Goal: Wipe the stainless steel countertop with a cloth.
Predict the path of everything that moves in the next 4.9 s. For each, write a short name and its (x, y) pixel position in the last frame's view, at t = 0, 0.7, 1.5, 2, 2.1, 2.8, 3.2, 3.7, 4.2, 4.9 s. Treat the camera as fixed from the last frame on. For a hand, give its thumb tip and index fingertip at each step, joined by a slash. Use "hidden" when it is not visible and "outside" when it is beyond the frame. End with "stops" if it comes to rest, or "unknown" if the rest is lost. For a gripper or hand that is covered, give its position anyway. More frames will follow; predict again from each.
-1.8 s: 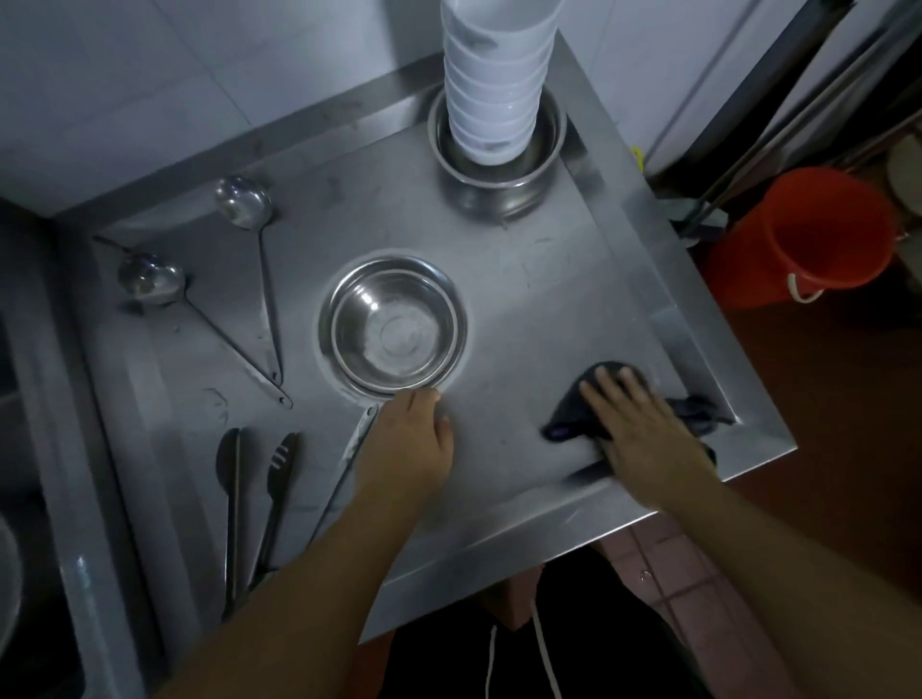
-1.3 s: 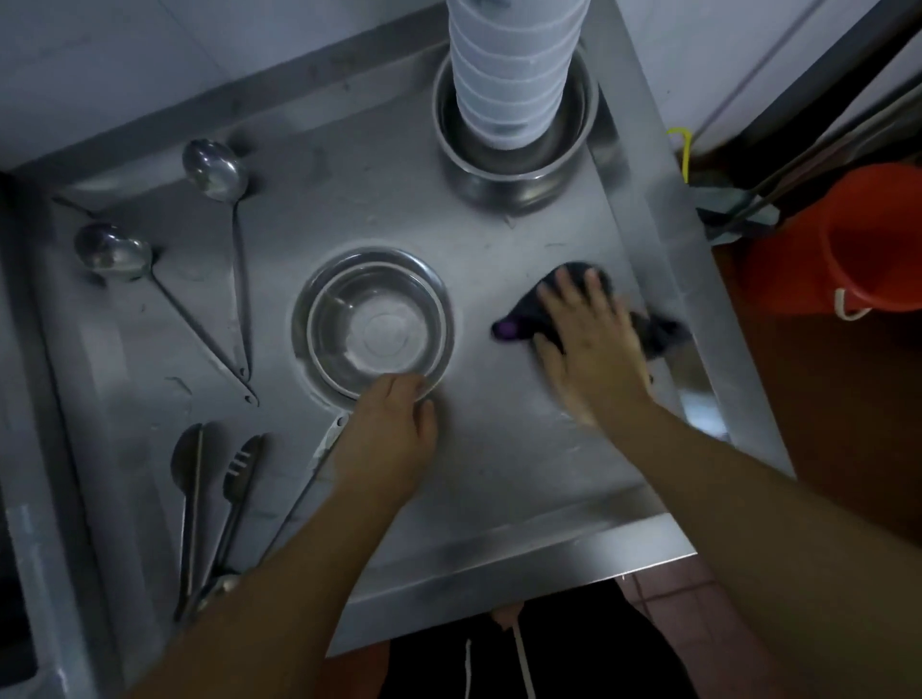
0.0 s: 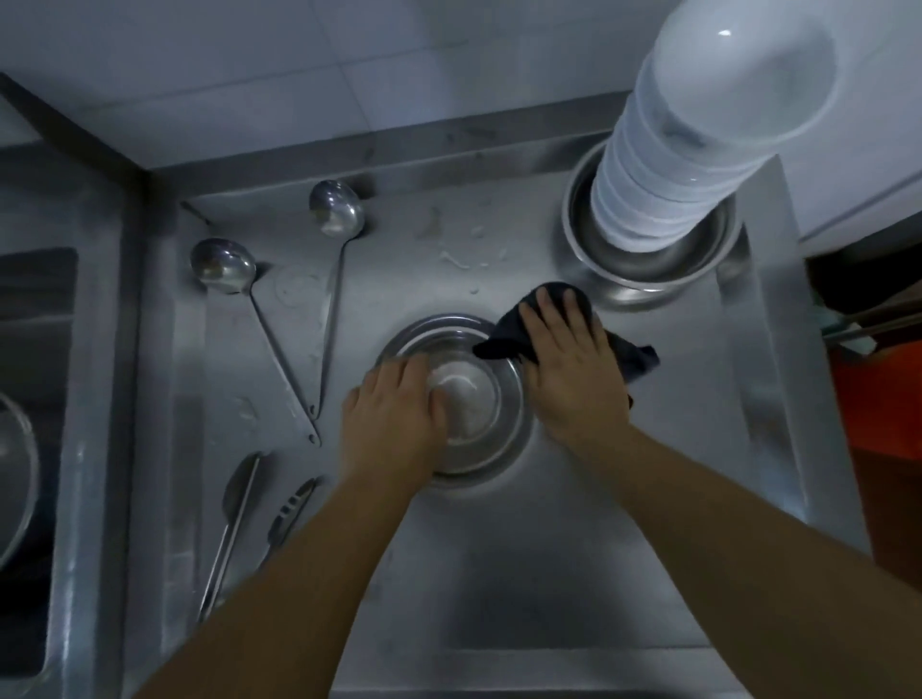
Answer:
dark cloth: (555, 331) (462, 267) (631, 371) (686, 374) (686, 373) (685, 374) (657, 181) (648, 225) (673, 465) (693, 491)
steel pot holding a stack of white bowls: (666, 187) (666, 187) (666, 187) (659, 193) (655, 193) (472, 213) (461, 220) (460, 216) (528, 197) (646, 178)
left hand: (432, 392)/(420, 370) (368, 340)/(363, 317) (472, 340)/(464, 316) (590, 256)/(585, 269) (585, 260)/(578, 263) (419, 269)/(419, 274) (408, 276)/(407, 270) (412, 276)/(408, 253) (477, 266)/(472, 246) (570, 257)/(558, 245)
right hand: (529, 352)/(532, 303) (444, 298)/(435, 255) (610, 393)/(619, 341) (648, 392)/(670, 340) (648, 392)/(670, 340) (648, 388)/(666, 341) (623, 188)/(651, 140) (613, 247)/(615, 203) (648, 509)/(634, 438) (668, 532)/(650, 464)

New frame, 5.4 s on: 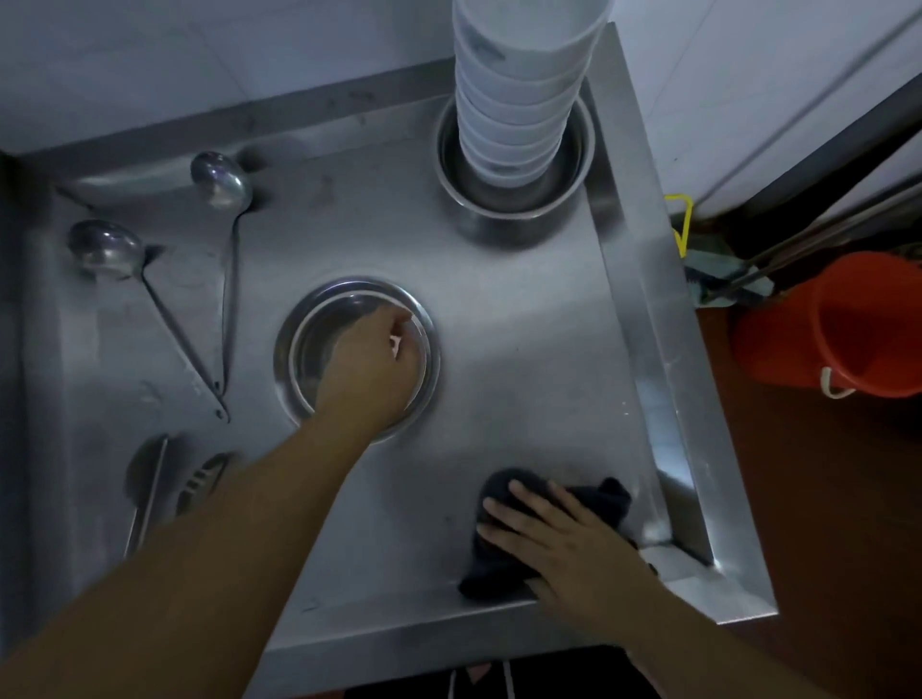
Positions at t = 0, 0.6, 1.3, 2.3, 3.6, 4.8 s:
dark cloth: (530, 530) (486, 374) (432, 245) (448, 548) (459, 559) (459, 559)
steel ladle: (276, 538) (276, 538) (276, 538) (276, 538) (302, 528) (522, 373)
left hand: (407, 332)/(412, 323) (333, 359)/(331, 330) (227, 361)/(228, 332) (272, 558)/(276, 517) (50, 618)/(67, 574) (321, 488)/(328, 449)
right hand: (528, 572)/(485, 519) (455, 410)/(438, 361) (397, 271)/(395, 227) (400, 615)/(394, 559) (249, 559)/(247, 540) (534, 406)/(534, 399)

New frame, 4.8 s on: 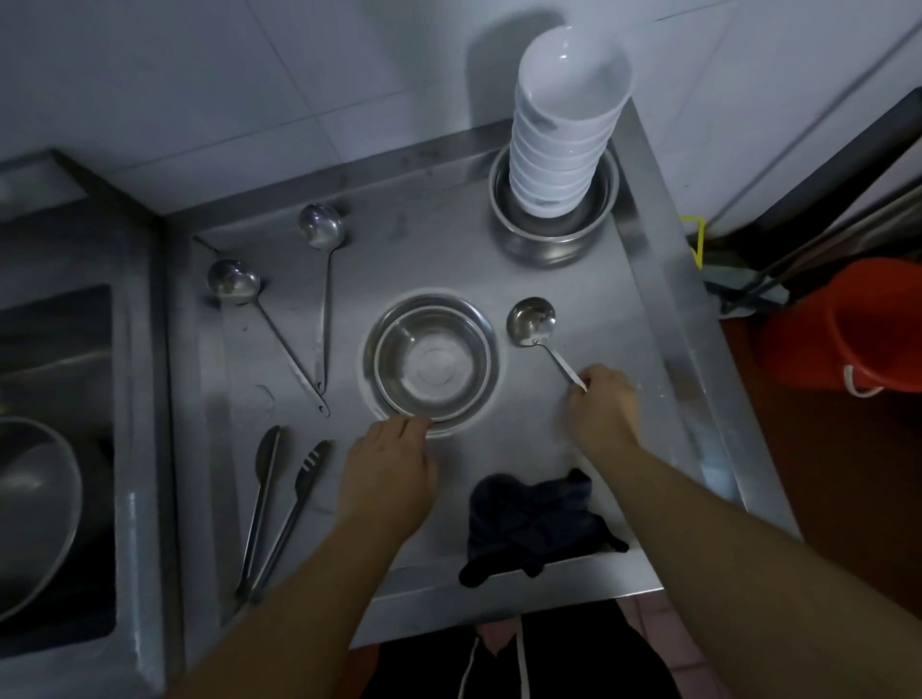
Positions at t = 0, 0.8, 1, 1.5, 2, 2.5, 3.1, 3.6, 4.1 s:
steel ladle: (326, 295) (326, 295) (326, 295) (325, 283) (356, 287) (528, 368) (577, 373) (571, 368) (577, 381)
left hand: (420, 454)/(422, 425) (310, 433)/(313, 408) (263, 429)/(268, 405) (230, 416)/(236, 391) (251, 415)/(255, 389) (373, 421)/(376, 393) (436, 428)/(438, 401) (410, 442)/(414, 415) (315, 431)/(320, 405)
right hand: (583, 390)/(582, 386) (404, 337)/(413, 336) (335, 308)/(351, 306) (326, 287)/(335, 284) (367, 292)/(369, 290) (536, 381)/(529, 389) (591, 391)/(585, 387) (584, 389)/(584, 386) (487, 381)/(493, 370)

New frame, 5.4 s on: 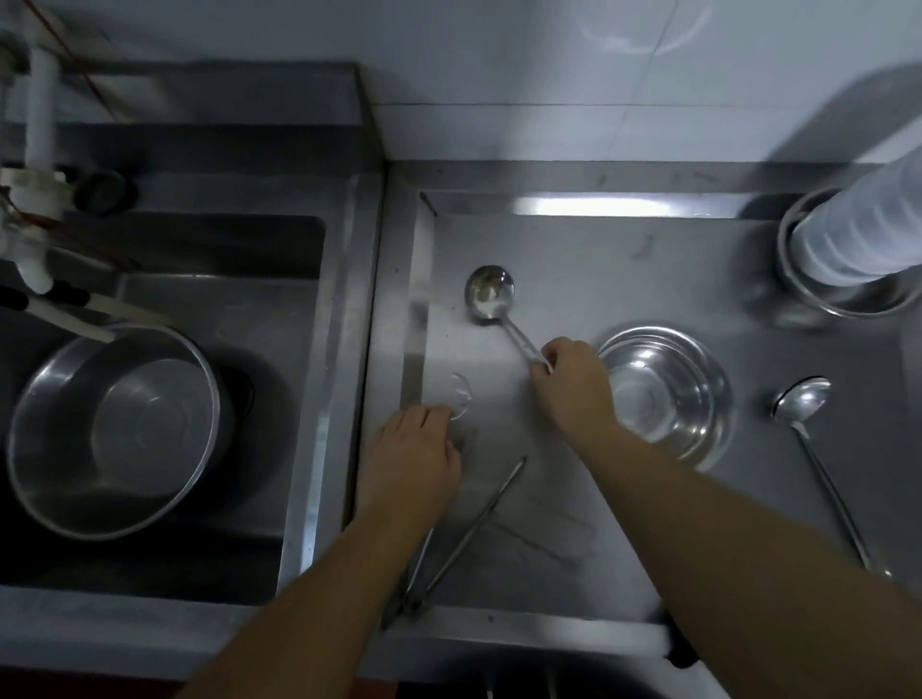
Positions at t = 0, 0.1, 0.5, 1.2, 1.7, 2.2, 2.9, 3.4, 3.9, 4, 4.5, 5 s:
dark cloth: (680, 646) (680, 646) (680, 646) (680, 646) (680, 646) (680, 646) (680, 646) (680, 646) (680, 646) (680, 646) (680, 646) (690, 589)
steel ladle: (527, 346) (554, 362) (758, 459) (844, 472) (818, 457) (839, 481) stops
steel tongs: (449, 545) (449, 545) (449, 545) (449, 545) (449, 545) (449, 545) (480, 493) (732, 481) (818, 475) (823, 475) (812, 468) (820, 484)
left hand: (445, 441)/(447, 410) (465, 442)/(467, 412) (592, 459)/(592, 426) (677, 526)/(673, 492) (640, 554)/(633, 514) (504, 548)/(488, 503) (476, 536)/(452, 508) (725, 518)/(717, 478) (838, 503)/(828, 472) (843, 504)/(834, 471) (855, 502)/(835, 459) (588, 503)/(573, 471)
right hand: (543, 363)/(546, 362) (570, 386)/(573, 387) (769, 498)/(779, 506) (868, 517)/(866, 515) (851, 507)/(838, 496) (654, 521)/(650, 499) (613, 541)/(614, 523) (794, 572)/(786, 550) (909, 609)/(891, 583) (911, 610)/(893, 587) (850, 613)/(840, 588) (685, 623)/(670, 562)

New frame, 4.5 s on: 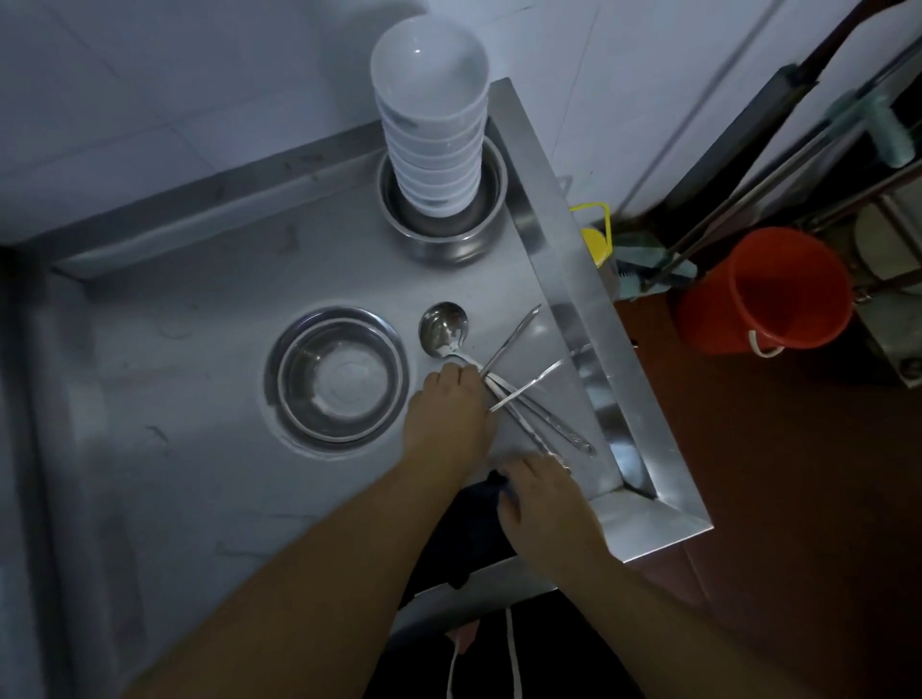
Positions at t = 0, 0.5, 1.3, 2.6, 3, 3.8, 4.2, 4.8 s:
dark cloth: (468, 533) (432, 530) (301, 595) (250, 535) (262, 504) (237, 257) (192, 395) (105, 310)
left hand: (486, 403)/(470, 371) (254, 505)/(246, 479) (18, 531)/(35, 505) (39, 527)/(42, 501) (66, 507)/(70, 485) (83, 396)/(84, 380) (52, 398)/(51, 384) (9, 432)/(7, 413)
right hand: (507, 498)/(504, 479) (390, 568)/(379, 518) (253, 652)/(239, 599) (220, 581)/(189, 559) (224, 549)/(201, 511) (189, 258)/(207, 218) (171, 434)/(140, 419) (62, 335)/(66, 295)

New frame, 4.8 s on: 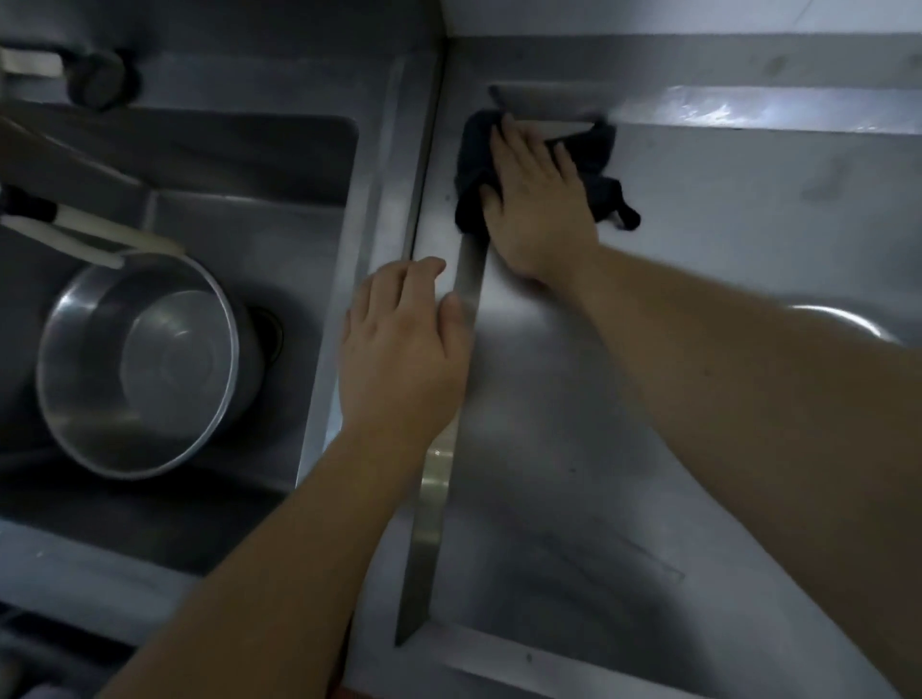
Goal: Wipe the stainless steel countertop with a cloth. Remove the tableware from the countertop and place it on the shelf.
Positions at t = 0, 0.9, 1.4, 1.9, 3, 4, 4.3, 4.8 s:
dark cloth: (533, 173) (636, 638) outside hidden hidden hidden hidden hidden
left hand: (445, 301)/(433, 269) (507, 540)/(498, 493) outside/(628, 673) unknown
right hand: (488, 186)/(502, 133) (583, 651)/(586, 579) outside unknown

